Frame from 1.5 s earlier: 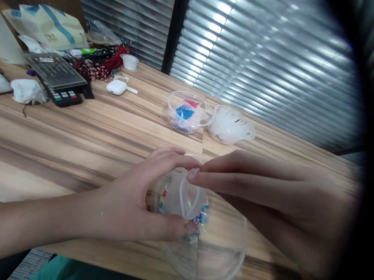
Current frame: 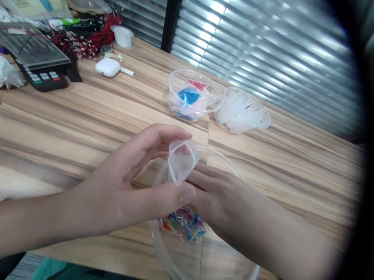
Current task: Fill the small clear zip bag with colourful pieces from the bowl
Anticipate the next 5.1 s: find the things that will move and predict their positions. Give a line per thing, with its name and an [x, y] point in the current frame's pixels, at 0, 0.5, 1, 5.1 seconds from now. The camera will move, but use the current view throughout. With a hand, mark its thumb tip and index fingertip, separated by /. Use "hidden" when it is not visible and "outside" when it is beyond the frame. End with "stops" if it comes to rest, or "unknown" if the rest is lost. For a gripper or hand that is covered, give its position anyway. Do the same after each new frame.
small clear zip bag: [182, 162] [181, 163] [183, 165] [187, 173]
left hand: [181, 187]/[194, 142] [179, 186]/[192, 141] [181, 193]/[194, 143] [186, 207]/[199, 151]
right hand: [182, 193]/[169, 192] [213, 175]/[209, 183] [222, 176]/[210, 174] [198, 184]/[176, 192]

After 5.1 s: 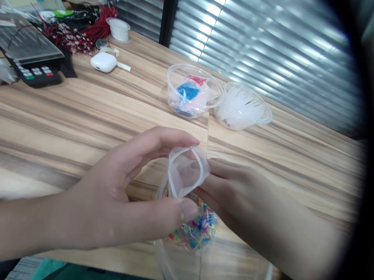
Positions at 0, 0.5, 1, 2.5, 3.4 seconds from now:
left hand: [185, 206]/[199, 147] [191, 202]/[202, 146] [194, 206]/[201, 148] stops

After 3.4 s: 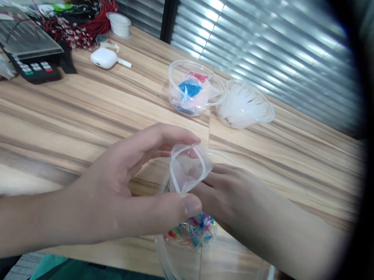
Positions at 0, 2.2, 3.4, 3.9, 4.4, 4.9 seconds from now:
small clear zip bag: [189, 169] [191, 179] [186, 166] stops
left hand: [195, 204]/[202, 146] [184, 212]/[205, 151] [193, 207]/[202, 147] [193, 200]/[204, 145] stops
right hand: [196, 184]/[179, 190] [207, 197]/[179, 195] [218, 193]/[188, 194] [219, 187]/[192, 194] [195, 186]/[175, 188] [195, 182]/[177, 189]

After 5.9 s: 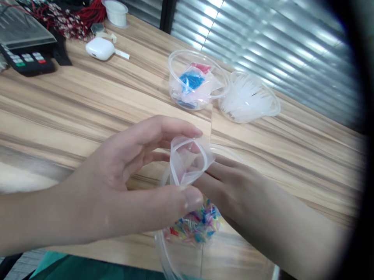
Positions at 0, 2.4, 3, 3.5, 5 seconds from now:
small clear zip bag: [189, 162] [189, 193] [177, 181] [169, 152] [238, 105]
left hand: [197, 198]/[206, 139] [187, 223]/[210, 164] [197, 209]/[206, 160] [189, 162]/[186, 131] [168, 140]/[174, 135]
right hand: [206, 180]/[179, 180] [221, 205]/[211, 213] [199, 185]/[173, 188] [191, 168]/[174, 130] [285, 115]/[270, 90]

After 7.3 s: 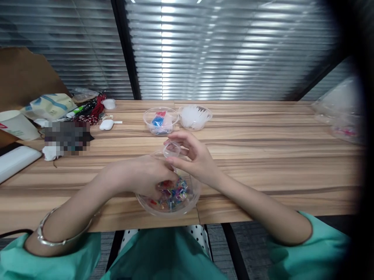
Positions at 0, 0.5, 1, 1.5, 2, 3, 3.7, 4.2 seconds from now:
small clear zip bag: [172, 152] [173, 152] [176, 150] [178, 150] [181, 148] [183, 151] [179, 149] [178, 153]
left hand: [162, 190]/[171, 191] [173, 184]/[177, 194] [179, 175]/[190, 180] [181, 175]/[187, 176] [180, 165]/[187, 163] [169, 143]/[174, 132] [172, 146]/[175, 134] [171, 147]/[177, 140]
right hand: [167, 162]/[167, 139] [168, 159]/[168, 140] [178, 149]/[173, 138] [180, 149]/[174, 138] [183, 145]/[176, 135] [185, 141]/[179, 131] [179, 149]/[176, 132] [175, 156]/[172, 135]

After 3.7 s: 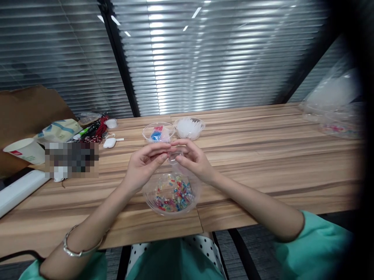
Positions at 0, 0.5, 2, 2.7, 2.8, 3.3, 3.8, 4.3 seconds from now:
left hand: [169, 157]/[171, 146] [169, 158]/[174, 152] [173, 164]/[171, 160] [173, 161]/[174, 156] [173, 161]/[171, 158] [172, 161]/[174, 163] [163, 183]/[166, 194] [162, 187]/[165, 195]
right hand: [176, 159]/[172, 145] [174, 166]/[169, 147] [172, 173]/[165, 151] [173, 174]/[167, 150] [174, 174]/[166, 150] [175, 171]/[166, 149] [176, 155]/[172, 141] [174, 162]/[169, 147]

